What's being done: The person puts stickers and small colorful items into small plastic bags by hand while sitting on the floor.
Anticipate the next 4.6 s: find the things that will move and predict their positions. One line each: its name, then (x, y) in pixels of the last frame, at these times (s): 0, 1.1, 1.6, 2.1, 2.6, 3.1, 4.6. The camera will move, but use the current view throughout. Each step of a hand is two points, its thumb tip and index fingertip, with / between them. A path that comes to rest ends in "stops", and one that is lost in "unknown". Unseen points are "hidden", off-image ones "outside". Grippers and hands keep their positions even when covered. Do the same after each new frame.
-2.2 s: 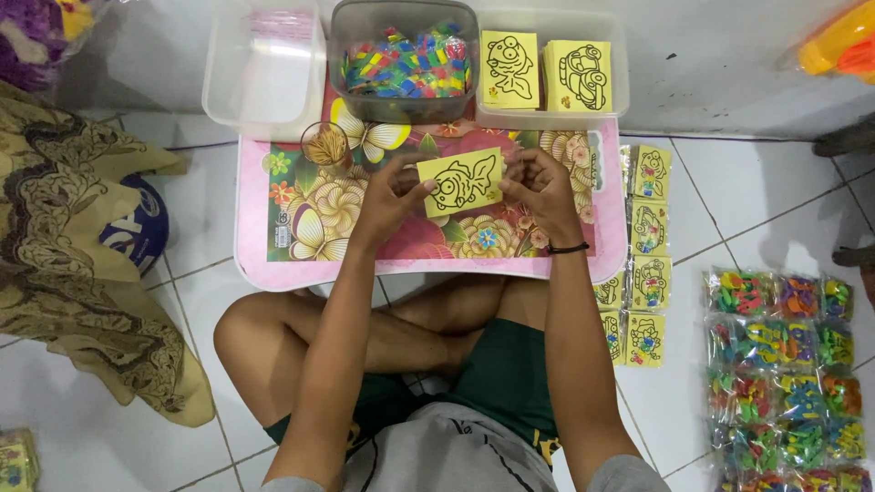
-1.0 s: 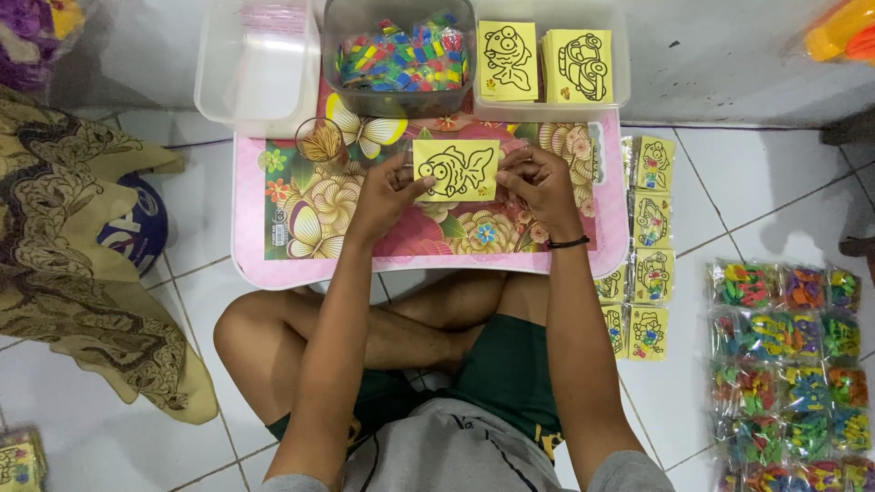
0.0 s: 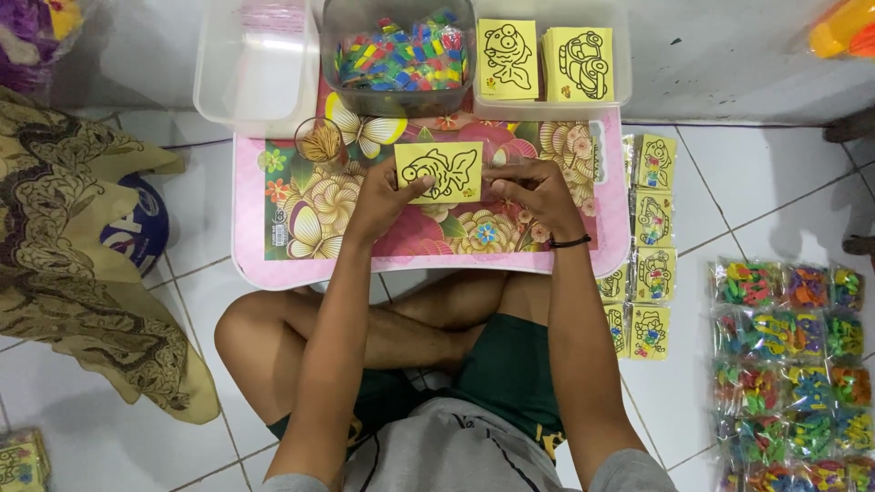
yellow fish picture card: (440, 172) (434, 166) (426, 156) (427, 157) (430, 159) (426, 157) (439, 173)
clear plastic bag: (457, 174) (455, 164) (444, 153) (442, 156) (445, 159) (444, 155) (459, 171)
small multicolored packet: hidden hidden hidden hidden (379, 54) (489, 75) (462, 170)
left hand: (431, 179)/(427, 172) (424, 173)/(421, 167) (416, 161)/(414, 155) (418, 167)/(416, 153) (417, 167)/(418, 154) (419, 167)/(415, 156) (429, 177)/(425, 169)
right hand: (494, 187)/(490, 178) (535, 151)/(516, 154) (553, 92)/(551, 85) (408, 62)/(390, 70) (401, 60)/(387, 58) (492, 83)/(500, 59) (463, 168)/(481, 130)

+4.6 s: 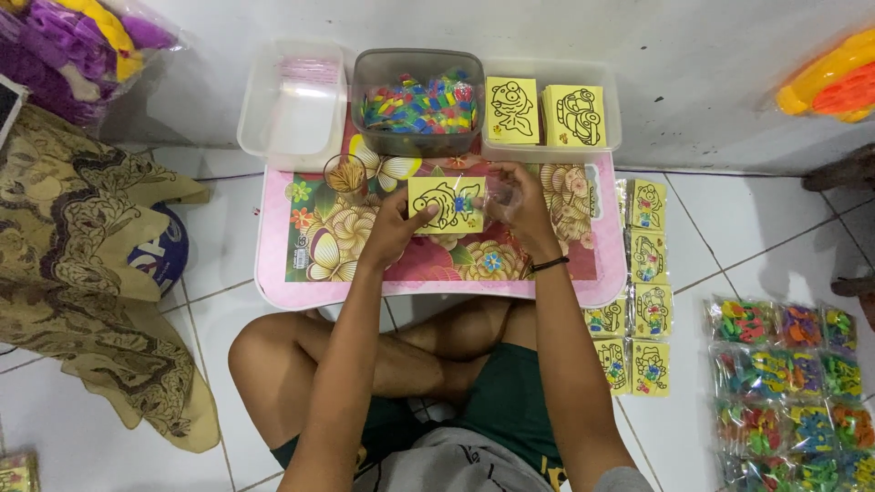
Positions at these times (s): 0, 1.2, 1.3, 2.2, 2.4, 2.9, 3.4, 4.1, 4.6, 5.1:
yellow fish picture card: (447, 205) (449, 216) (450, 216) (452, 214) (452, 214) (450, 213) (446, 209) (452, 179) (459, 185) (463, 183)
clear plastic bag: (465, 204) (465, 217) (467, 217) (468, 216) (468, 215) (467, 214) (463, 211) (464, 187) (469, 190) (474, 188)
small multicolored packet: (468, 204) (453, 207) (455, 209) (445, 206) (443, 205) (439, 202) (432, 197) hidden hidden hidden
left hand: (437, 208)/(434, 202) (439, 211)/(437, 209) (441, 213)/(439, 210) (444, 212)/(438, 209) (442, 210)/(438, 207) (431, 201)/(438, 207) (423, 198)/(433, 201) (409, 192)/(417, 189) (410, 196)/(414, 184) (415, 201)/(417, 180)
right hand: (469, 201)/(486, 168) (464, 215)/(466, 211) (464, 218)/(467, 213) (458, 216)/(466, 209) (450, 212)/(463, 207) (453, 202)/(466, 211) (464, 198)/(469, 199) (371, 218)/(372, 196) (355, 189)/(353, 180) (351, 186)/(355, 185)

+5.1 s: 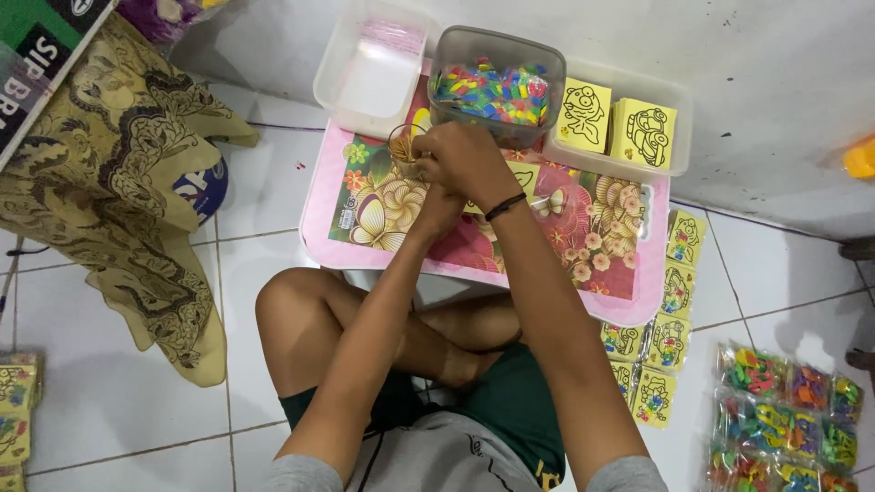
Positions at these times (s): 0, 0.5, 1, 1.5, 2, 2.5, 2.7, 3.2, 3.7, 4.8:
yellow fish picture card: (521, 179) (483, 202) (499, 188) stops
clear plastic bag: (530, 186) (487, 202) (515, 191) stops
wooden toothpick: (409, 148) (433, 141) (621, 147) (541, 192) (520, 199) (515, 193) (513, 193) hidden hidden hidden
left hand: (468, 187)/(474, 166) (471, 183)/(485, 172) (482, 178)/(489, 178) (481, 178)/(486, 186) (487, 185)/(489, 186) (488, 194)/(486, 184) stops
right hand: (420, 159)/(425, 159) (432, 134)/(441, 140) (619, 154)/(628, 156) (543, 195)/(540, 195) (517, 200)/(517, 194) (522, 198)/(522, 193) (521, 199)/(522, 194) (556, 185)/(538, 191) (550, 188)/(528, 188) (561, 186)/(549, 200)

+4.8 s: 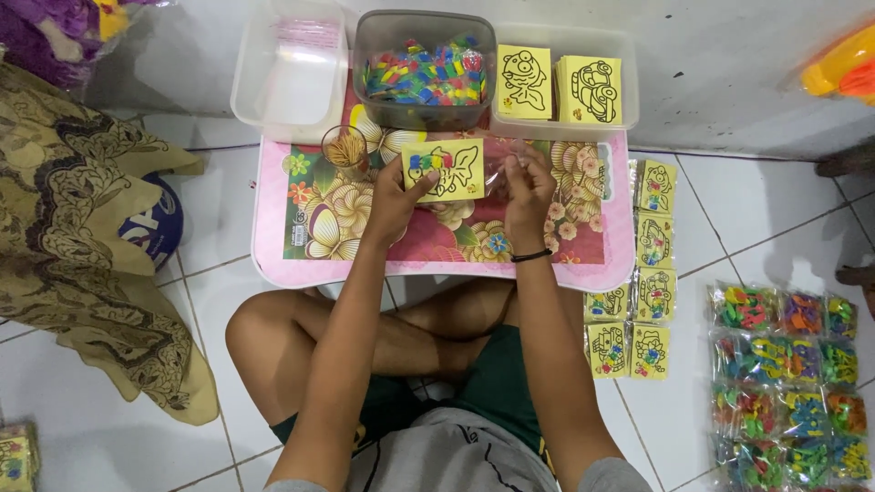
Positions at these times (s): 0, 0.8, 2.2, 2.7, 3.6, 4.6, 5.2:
yellow fish picture card: (444, 169) (443, 168) (469, 204) (460, 206) (460, 197) (469, 195) (456, 176)
clear plastic bag: (463, 169) (462, 167) (469, 186) (461, 189) (460, 192) (467, 192) (455, 176)
small multicolored packet: (431, 161) (429, 162) (473, 217) (462, 220) (461, 211) (468, 209) (458, 192)
left hand: (433, 172)/(431, 161) (432, 172)/(428, 160) (438, 174)/(429, 143) (433, 172)/(419, 134) (428, 162)/(436, 157) (439, 168)/(445, 178) (420, 154)/(430, 169)
right hand: (505, 155)/(498, 172) (515, 154)/(504, 170) (495, 167)/(536, 130) (487, 169)/(485, 149) (485, 162)/(482, 170) (499, 156)/(499, 182) (481, 174)/(478, 173)

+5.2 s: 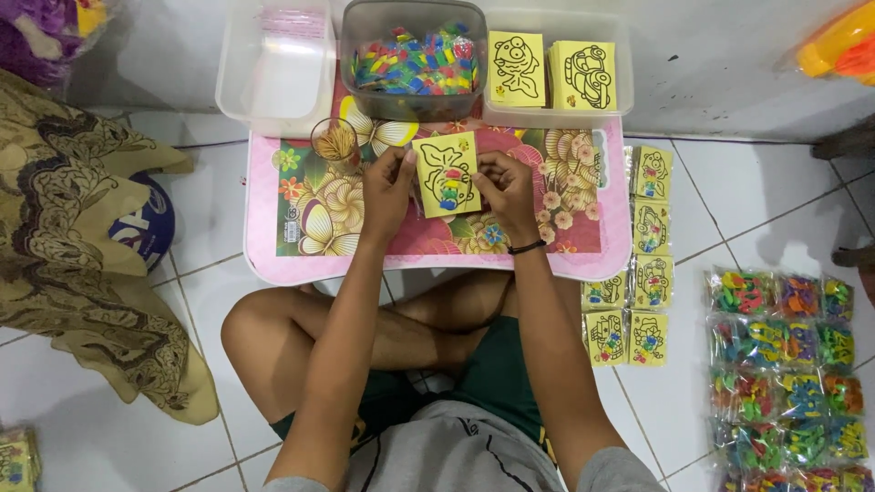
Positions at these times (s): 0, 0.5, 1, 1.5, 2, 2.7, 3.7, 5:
yellow fish picture card: (447, 174) (450, 173) (447, 180) (457, 175) (454, 174) (454, 175) (492, 152) (645, 329)
clear plastic bag: (446, 174) (448, 174) (447, 180) (454, 175) (453, 174) (453, 175) (489, 151) (645, 329)
small multicolored packet: (450, 190) (451, 190) (444, 197) (454, 192) (451, 190) (452, 192) (486, 167) hidden
left hand: (410, 152)/(421, 167) (415, 155)/(425, 169) (419, 158)/(423, 168) (428, 162)/(430, 167) (424, 158)/(428, 165) (424, 161)/(426, 166) (429, 165)/(435, 167) (432, 175)/(429, 175)
right hand: (473, 171)/(470, 170) (466, 167)/(474, 166) (476, 157)/(481, 141) (485, 155)/(495, 133) (478, 160)/(491, 135) (487, 154)/(493, 138) (516, 143)/(515, 137) (650, 329)/(670, 323)

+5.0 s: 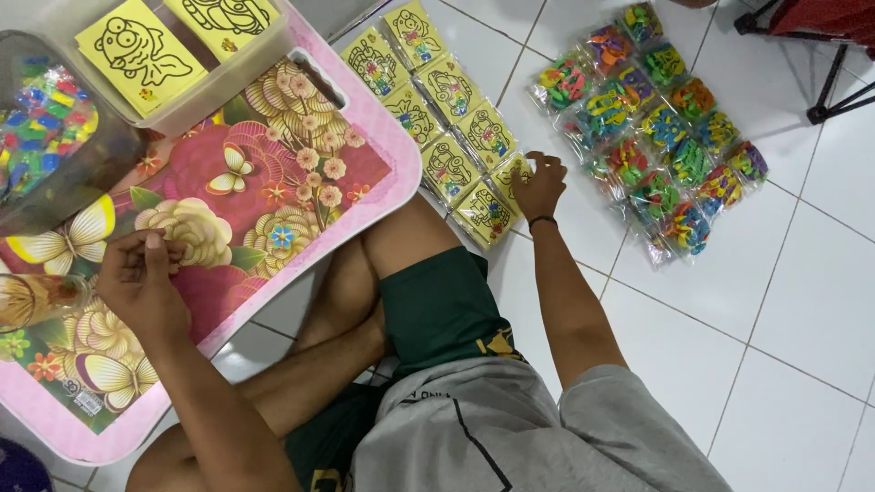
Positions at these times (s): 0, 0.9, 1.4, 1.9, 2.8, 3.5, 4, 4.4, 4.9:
left hand: (153, 236)/(153, 237) (155, 236)/(154, 235) (153, 230)/(153, 228) (154, 229)/(159, 222) (171, 221)/(171, 211) (173, 221)/(145, 194) (172, 226)/(150, 200) (142, 227)/(146, 218) (67, 245)/(121, 204)
right hand: (515, 174)/(526, 156) (493, 178)/(509, 158) (507, 133)/(515, 110) (293, 107)/(283, 80) outside outside outside outside (60, 173)/(48, 179)

